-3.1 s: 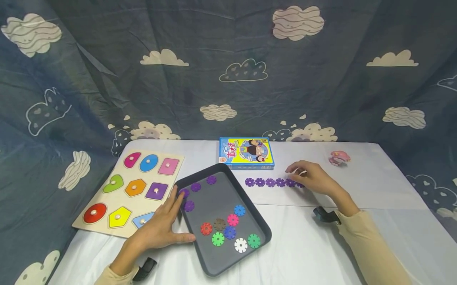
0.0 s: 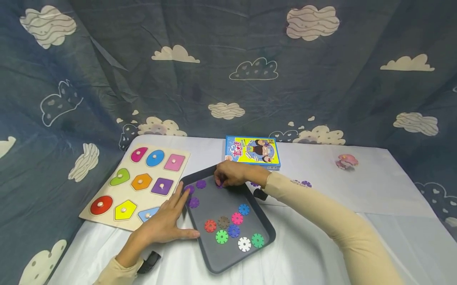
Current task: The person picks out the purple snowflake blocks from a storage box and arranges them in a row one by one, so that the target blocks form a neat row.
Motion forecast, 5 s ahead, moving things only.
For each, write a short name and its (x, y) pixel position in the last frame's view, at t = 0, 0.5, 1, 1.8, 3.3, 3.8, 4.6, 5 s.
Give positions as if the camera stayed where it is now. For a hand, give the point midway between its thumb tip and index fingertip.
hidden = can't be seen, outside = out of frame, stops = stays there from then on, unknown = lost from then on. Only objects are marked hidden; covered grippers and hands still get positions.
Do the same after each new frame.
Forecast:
purple snowflake block: (220, 183) (222, 186) (223, 186) (237, 182) (298, 178) (309, 180) (318, 184) (318, 185)
right hand: (228, 186) (229, 188) (229, 187) (243, 181) (303, 178) (315, 179) (322, 183) (322, 183)

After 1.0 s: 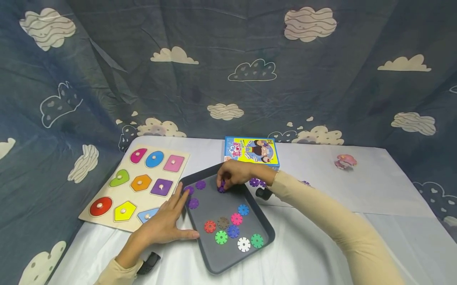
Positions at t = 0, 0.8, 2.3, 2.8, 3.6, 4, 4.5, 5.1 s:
purple snowflake block: (222, 187) (236, 183) (296, 178) (308, 180) (317, 184) stops
right hand: (229, 187) (243, 181) (302, 178) (314, 179) (320, 183) stops

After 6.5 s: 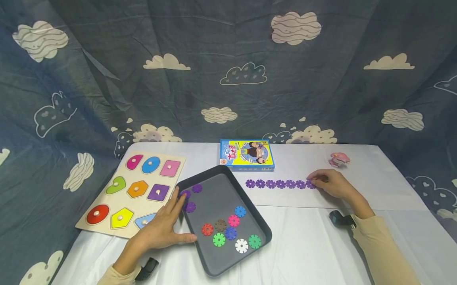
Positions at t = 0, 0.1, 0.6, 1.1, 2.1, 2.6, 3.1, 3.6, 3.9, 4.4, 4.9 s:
purple snowflake block: (196, 188) (196, 188) (196, 188) (196, 188) (196, 188) (196, 188) (196, 188) (196, 188) (201, 191) (206, 195) (207, 195)
right hand: (315, 180) (315, 180) (314, 174) (295, 169) (246, 172) (225, 177) (210, 182) (203, 190) (208, 192) (215, 196) (215, 198)

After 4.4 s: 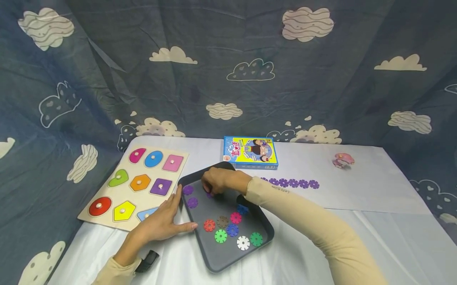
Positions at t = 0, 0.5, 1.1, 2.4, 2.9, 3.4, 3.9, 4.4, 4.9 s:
purple snowflake block: (209, 192) (210, 192) (210, 193) (228, 187) (264, 177) (299, 173) (322, 178) (326, 183) (325, 184)
right hand: (218, 193) (218, 194) (218, 196) (233, 189) (267, 178) (302, 172) (325, 176) (329, 180) (329, 181)

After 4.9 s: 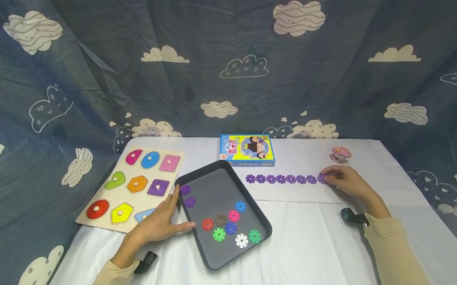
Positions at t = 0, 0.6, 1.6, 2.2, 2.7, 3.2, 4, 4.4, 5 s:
right hand: (327, 176) (327, 177) (327, 171) (295, 167) (257, 172) (220, 185) (199, 198) (198, 200) (199, 202)

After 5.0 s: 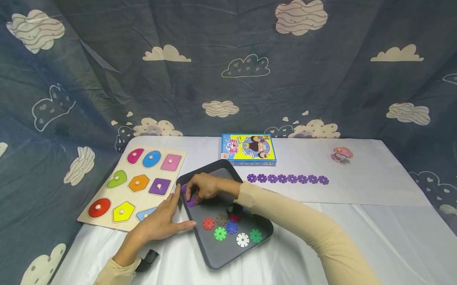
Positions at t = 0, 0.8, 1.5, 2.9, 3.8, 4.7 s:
purple snowflake block: (191, 201) (200, 195) (215, 181) (302, 171) (334, 173) (335, 180)
right hand: (200, 201) (207, 199) (220, 184) (306, 168) (337, 170) (339, 176)

